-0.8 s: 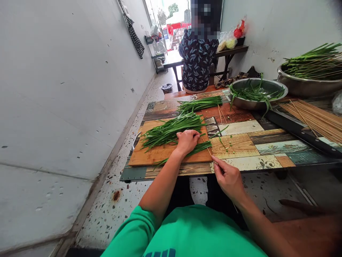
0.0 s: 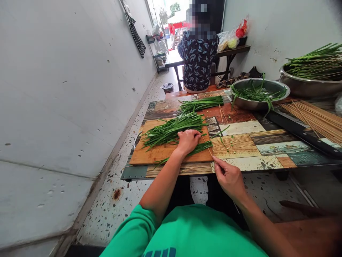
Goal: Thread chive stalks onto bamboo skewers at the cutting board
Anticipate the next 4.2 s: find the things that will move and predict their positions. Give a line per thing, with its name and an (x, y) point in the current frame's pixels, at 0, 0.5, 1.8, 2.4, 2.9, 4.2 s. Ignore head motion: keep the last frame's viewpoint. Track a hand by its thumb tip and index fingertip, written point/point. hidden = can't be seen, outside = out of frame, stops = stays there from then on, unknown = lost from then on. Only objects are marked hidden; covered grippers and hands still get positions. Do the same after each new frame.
left hand: (200, 136)/(201, 137) (201, 138)/(203, 140) (199, 132)/(199, 133) (198, 136)/(199, 136) (197, 134)/(196, 136) (195, 130)/(197, 130)

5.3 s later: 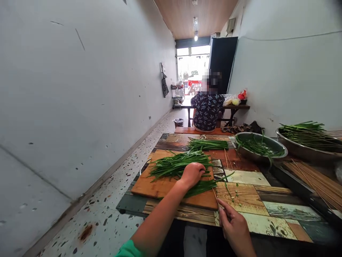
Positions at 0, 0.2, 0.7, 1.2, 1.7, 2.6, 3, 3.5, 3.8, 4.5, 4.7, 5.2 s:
bamboo skewer: (217, 199) (218, 202) (217, 201) (216, 198) (216, 200) (217, 203) (217, 204) (216, 202) (218, 204) (217, 202) (217, 203) (218, 207)
small bunch of chive stalks: (200, 188) (202, 191) (202, 188) (202, 188) (203, 189) (201, 192) (193, 193) (194, 191) (196, 191) (194, 190) (192, 191) (201, 192)
left hand: (204, 172)/(206, 173) (204, 171)/(205, 172) (204, 173)/(205, 173) (205, 174)/(205, 175) (205, 175)/(205, 176) (198, 175)/(200, 174) (168, 178)/(164, 186) (165, 181)/(159, 193) (165, 182)/(158, 194) (166, 181)/(160, 194) (169, 182)/(165, 190) (204, 179)/(204, 179)
right hand: (220, 209)/(214, 203) (219, 209)/(215, 202) (220, 210)/(217, 201) (219, 210)/(216, 201) (219, 209)/(215, 201) (220, 211)/(215, 202) (218, 208)/(215, 201) (216, 204)/(219, 208) (216, 206)/(220, 212) (217, 204)/(219, 211) (216, 205)/(219, 213) (220, 212)/(218, 209)

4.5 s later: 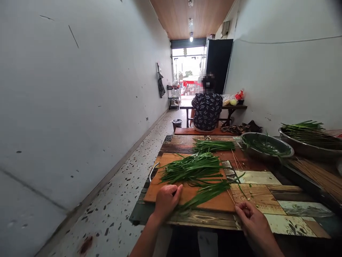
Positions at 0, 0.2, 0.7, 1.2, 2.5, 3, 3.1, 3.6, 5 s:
small bunch of chive stalks: (208, 193) (209, 195) (220, 195) stops
left hand: (181, 186)/(175, 200) (184, 186)/(179, 196) (218, 181)/(217, 180) (218, 179)/(218, 181) (218, 179)/(220, 180) (217, 176)/(218, 177) (218, 177)/(218, 178) stops
right hand: (235, 206)/(237, 213) (235, 207)/(238, 215) (240, 214)/(236, 211) (242, 213)/(235, 207) (242, 209)/(234, 204) (240, 208)/(232, 202) stops

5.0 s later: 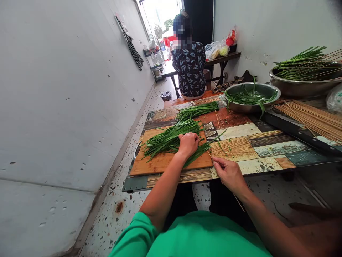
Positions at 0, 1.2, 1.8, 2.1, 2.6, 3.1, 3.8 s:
bamboo skewer: (211, 157) (210, 156) (210, 155) (210, 156) (210, 156) (211, 156) (222, 169)
small bunch of chive stalks: (197, 153) (196, 151) (195, 153) (195, 153) (195, 153) (191, 153) (184, 159)
left hand: (198, 140)/(199, 142) (195, 138)/(194, 141) (196, 139)/(198, 139) (196, 139)/(199, 140) (196, 140)/(199, 140) (185, 138)/(188, 138) (145, 169)/(147, 166)
right hand: (215, 162)/(209, 158) (214, 160)/(208, 157) (214, 161)/(208, 157) (214, 161)/(208, 157) (215, 161)/(208, 157) (213, 161)/(209, 157) (255, 173)/(255, 165)

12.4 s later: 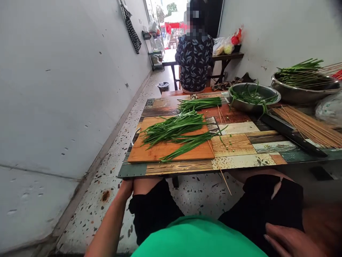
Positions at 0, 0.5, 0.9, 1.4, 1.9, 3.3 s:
bamboo skewer: (218, 165) (218, 165) (214, 158) (213, 155) (229, 143) (209, 155)
small bunch of chive stalks: (191, 144) (191, 144) (201, 140) (190, 155) (209, 134) (188, 150)

